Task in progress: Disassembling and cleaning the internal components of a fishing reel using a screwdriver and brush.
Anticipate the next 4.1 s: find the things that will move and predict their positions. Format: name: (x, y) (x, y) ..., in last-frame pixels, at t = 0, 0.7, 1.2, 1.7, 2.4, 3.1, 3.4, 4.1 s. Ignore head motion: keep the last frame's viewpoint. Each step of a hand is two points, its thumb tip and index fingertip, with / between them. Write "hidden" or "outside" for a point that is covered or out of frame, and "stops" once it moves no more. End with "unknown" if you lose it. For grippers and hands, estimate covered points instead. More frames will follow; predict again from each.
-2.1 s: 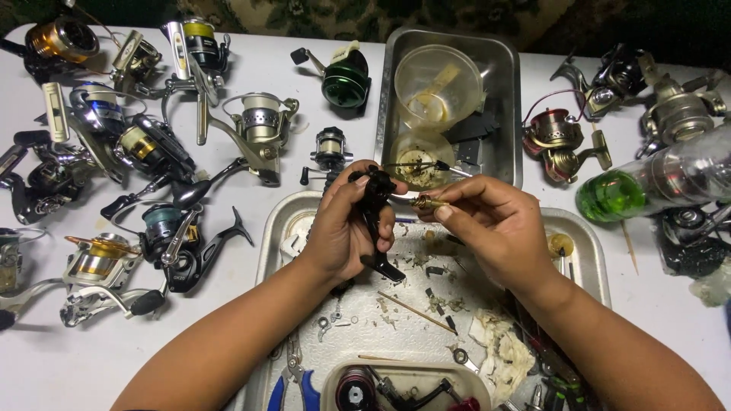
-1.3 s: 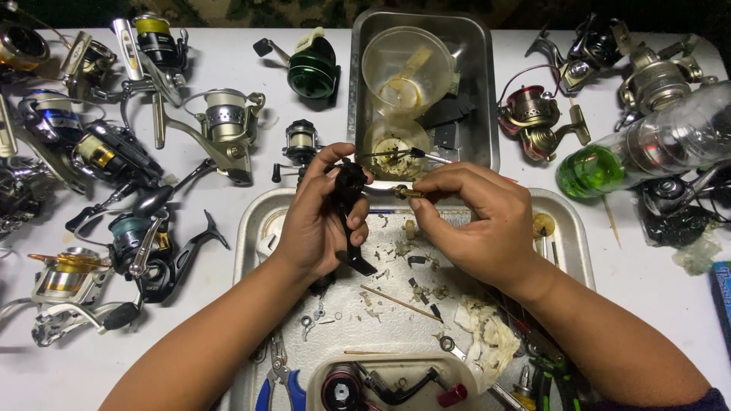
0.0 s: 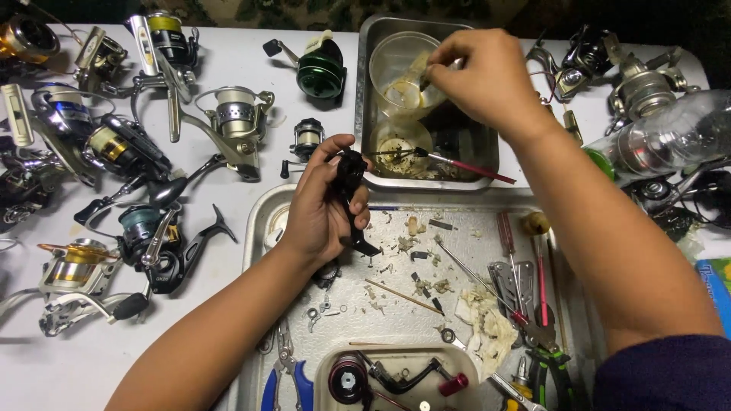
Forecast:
black reel body frame: (349, 188) (352, 188) (358, 187) (341, 218) (348, 226) (330, 234) stops
small brass pinion gear: (426, 79) (413, 96) stops
clear plastic bottle of green liquid: (668, 139) (668, 139) (668, 139) (633, 156) (699, 126) (578, 101) (556, 80) (535, 70)
left hand: (339, 165)/(349, 143) (341, 165)/(352, 142) (364, 178)/(360, 139) (357, 237)/(346, 178) (363, 235)/(341, 182) outside unknown
right hand: (429, 68)/(429, 67) (513, 72)/(508, 65) (588, 185)/(591, 173) (647, 154)/(695, 162) (633, 122)/outside (534, 135)/(545, 26) (507, 104)/(550, 11) (494, 108)/(530, 20)

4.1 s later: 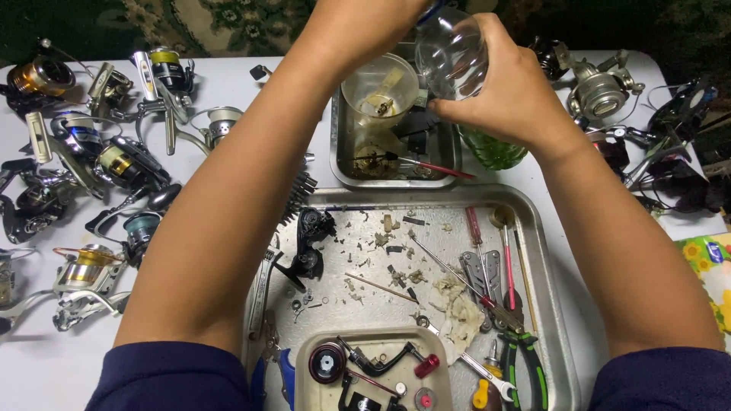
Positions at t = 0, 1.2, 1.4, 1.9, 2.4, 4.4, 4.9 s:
clear plastic bottle of green liquid: (463, 74) (464, 100) (458, 98) (453, 99) (450, 96) (565, 134) (516, 75)
right hand: (434, 108)/(457, 35) (453, 131)/(461, 72) (452, 132)/(456, 74) (450, 134)/(453, 75) (445, 132)/(447, 69) (585, 156)/(536, 60) (471, 77)/(499, 23)

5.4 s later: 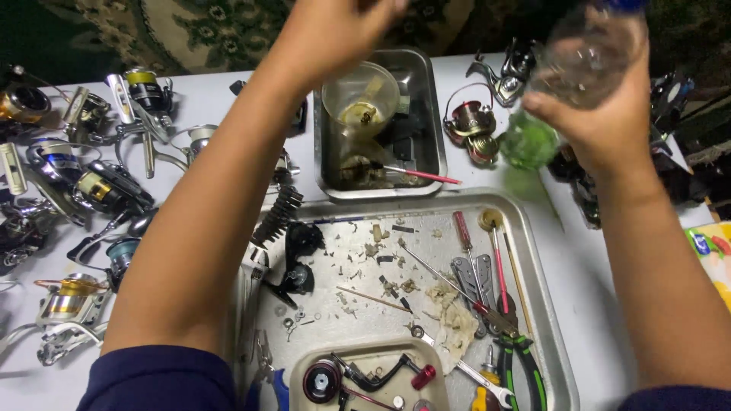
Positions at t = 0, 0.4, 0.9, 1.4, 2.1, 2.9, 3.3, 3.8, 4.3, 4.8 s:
small brass pinion gear: (367, 115) (367, 115) (367, 115) (363, 104) (357, 87) (351, 76) (349, 77) (343, 82) (350, 85) (363, 98)
clear plastic bottle of green liquid: (573, 86) (575, 122) (577, 115) stops
blue bottle cap: (623, 5) (634, 68) stops
left hand: (385, 22)/(381, 26) (337, 90)/(330, 74) (324, 86)/(328, 74) (330, 82)/(336, 69) (340, 79)/(343, 62) (339, 78)/(338, 76) (339, 76)/(334, 76) (333, 81)/(331, 80) (342, 84)/(342, 82) (323, 86)/(330, 60)
right hand: (527, 103)/(589, 27) (529, 128)/(629, 82) (406, 105)/(406, 101) (372, 108)/(378, 110) (364, 88)/(373, 86) (356, 80)/(355, 70) (362, 85)/(361, 80) (367, 107)/(361, 119) (353, 88)/(356, 84) (371, 97)/(376, 98)

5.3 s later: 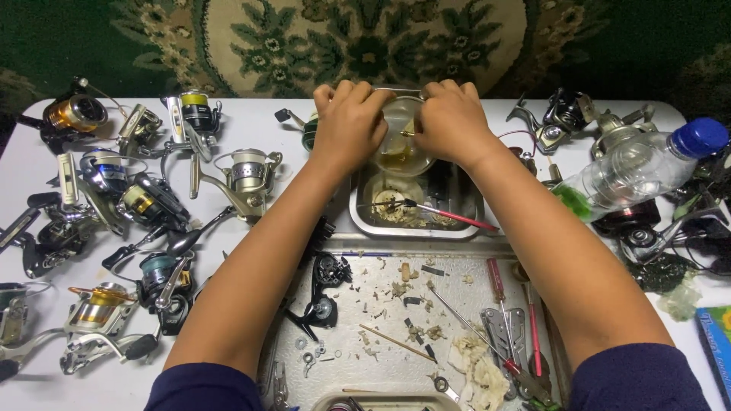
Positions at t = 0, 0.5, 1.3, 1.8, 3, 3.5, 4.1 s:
translucent round plastic cup: (401, 137) (401, 136) (389, 145) (386, 168) stops
left hand: (379, 118)/(388, 98) (376, 114)/(389, 98) (359, 154)/(367, 127) (319, 262)/(324, 235) (337, 254)/(340, 238) (325, 254)/(334, 242) (309, 243)/(317, 229)
right hand: (421, 134)/(427, 136) (417, 139)/(424, 137) (443, 138)/(432, 110) (449, 222)/(440, 200) (444, 261)/(435, 248) (435, 274)/(427, 268) (435, 276)/(427, 265)

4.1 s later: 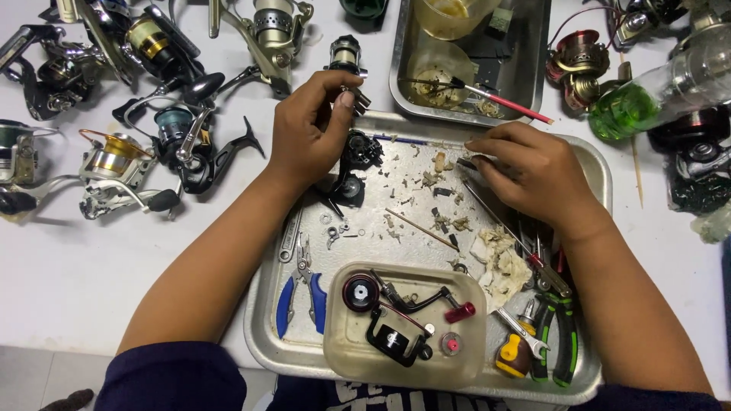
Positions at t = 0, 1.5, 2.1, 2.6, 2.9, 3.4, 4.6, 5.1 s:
black reel body frame: (359, 154) (405, 140) (441, 143) (400, 129) (384, 108) (377, 101) (412, 158) (411, 158)
thin wooden stick: (420, 229) (420, 229) (420, 229) (420, 229) (401, 219) hidden (486, 140) (472, 161)
left hand: (348, 97)/(358, 85) (378, 111)/(401, 107) (432, 141)/(454, 128) (402, 127)/(420, 94) (382, 104)/(387, 77) (384, 102)/(376, 72) (425, 168)/(436, 133) (426, 164)/(435, 135)
right hand: (476, 161)/(470, 147) (436, 154)/(435, 152) (472, 149)/(475, 141) (459, 219)/(456, 217) (418, 229)/(438, 233) (451, 218)/(446, 223) (469, 147)/(479, 134) (453, 158)/(460, 149)

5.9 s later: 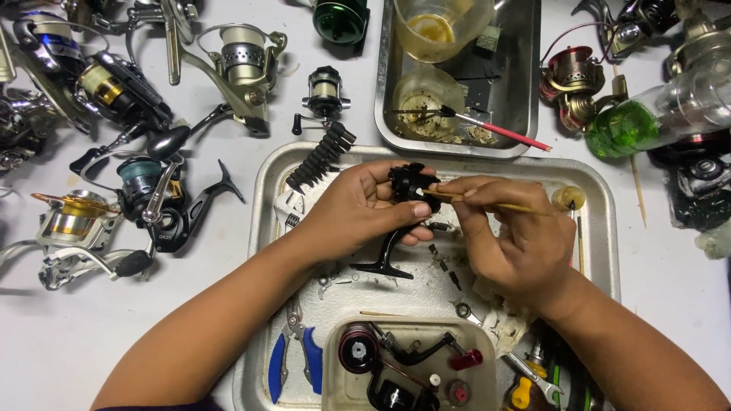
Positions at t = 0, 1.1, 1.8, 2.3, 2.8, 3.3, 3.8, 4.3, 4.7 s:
black reel body frame: (407, 199) (399, 183) (447, 58) outside (412, 42) (387, 39) (402, 73) (402, 71) (408, 69)
translucent round plastic cup: (442, 25) (442, 25) (442, 25) (460, 0) (444, 1) stops
thin wooden stick: (485, 203) (532, 202) (441, 246) stops
red-handled paintbrush: (497, 130) (497, 130) (497, 130) (497, 130) (487, 126) outside (468, 7) outside (477, 73)
left hand: (423, 213)/(434, 178) (421, 214)/(394, 116) (405, 41)/(423, 40) outside (408, 23)/(411, 21) (378, 24)/(388, 27) (402, 62)/(403, 58) stops
right hand: (462, 203)/(475, 195) (522, 229)/(517, 207) (493, 64)/(483, 39) (504, 4)/outside (509, 139)/(510, 134) outside outside outside (464, 80)/(471, 72)

